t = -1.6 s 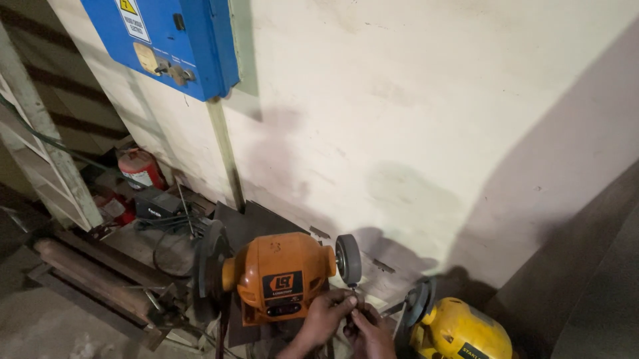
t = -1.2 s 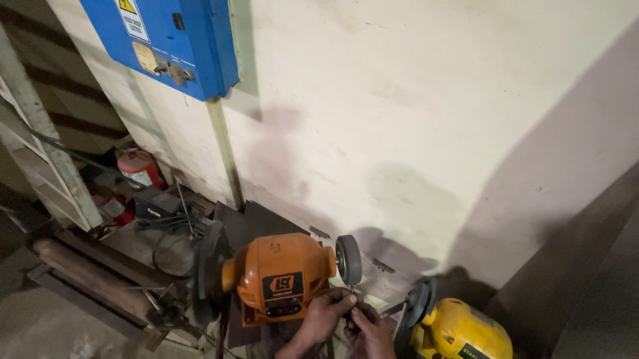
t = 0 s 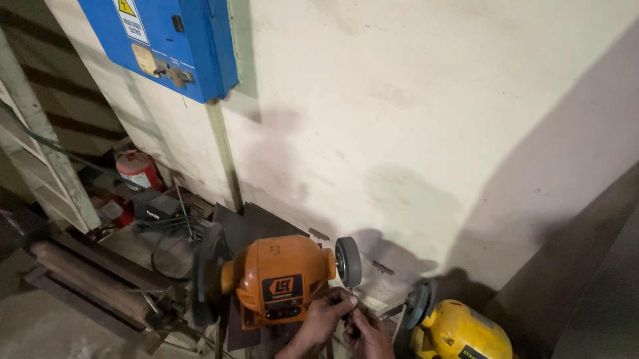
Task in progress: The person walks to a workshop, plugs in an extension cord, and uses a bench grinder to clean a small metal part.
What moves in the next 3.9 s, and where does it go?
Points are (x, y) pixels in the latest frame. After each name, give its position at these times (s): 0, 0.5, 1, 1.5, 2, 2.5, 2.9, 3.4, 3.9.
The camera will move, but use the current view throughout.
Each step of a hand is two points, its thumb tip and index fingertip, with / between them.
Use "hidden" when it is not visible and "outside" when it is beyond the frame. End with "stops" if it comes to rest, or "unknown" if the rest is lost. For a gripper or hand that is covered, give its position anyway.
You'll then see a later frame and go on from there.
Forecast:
small metal engine valve: (352, 292) (352, 293) (352, 292) (352, 293) (352, 294) (380, 318) (389, 314) (398, 330) (363, 318)
left hand: (352, 299)/(352, 308) (354, 299)/(353, 307) (354, 298)/(353, 306) (356, 298)/(352, 306) (355, 298)/(350, 306) (304, 344)/(296, 344) (273, 337)/(273, 335) (270, 336)/(269, 337) (360, 323)/(366, 318)
right hand: (357, 308)/(352, 304) (358, 309)/(352, 305) (358, 308)/(351, 304) (359, 309)/(351, 303) (358, 305)/(347, 304) (386, 327)/(385, 318) (393, 317)/(390, 310) (393, 321)/(395, 314) (367, 328)/(361, 316)

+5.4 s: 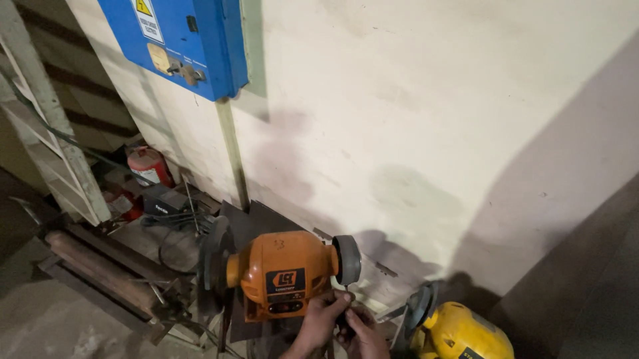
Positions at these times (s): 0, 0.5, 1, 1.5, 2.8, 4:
small metal engine valve: (347, 290) (347, 289) (348, 288) (349, 290) outside hidden
left hand: (345, 295)/(347, 305) (348, 293)/(346, 306) (351, 293)/(349, 304) (355, 297)/(347, 308) outside unknown
right hand: (352, 308)/(347, 307) (354, 306)/(347, 304) (356, 306)/(346, 302) (359, 309)/(350, 312) outside unknown

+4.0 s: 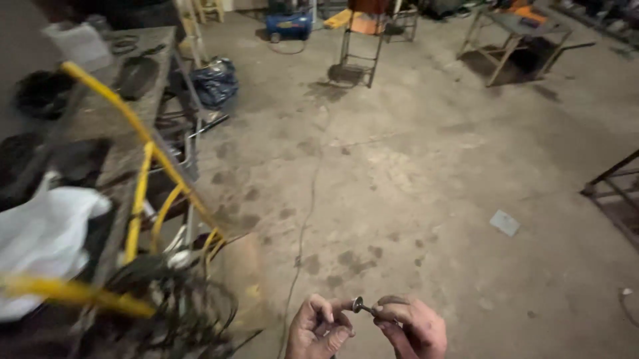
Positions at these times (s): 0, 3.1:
small metal engine valve: (365, 308) outside
left hand: (345, 329)/(328, 317) (254, 15)/(255, 16)
right hand: (380, 318)/(381, 311) outside

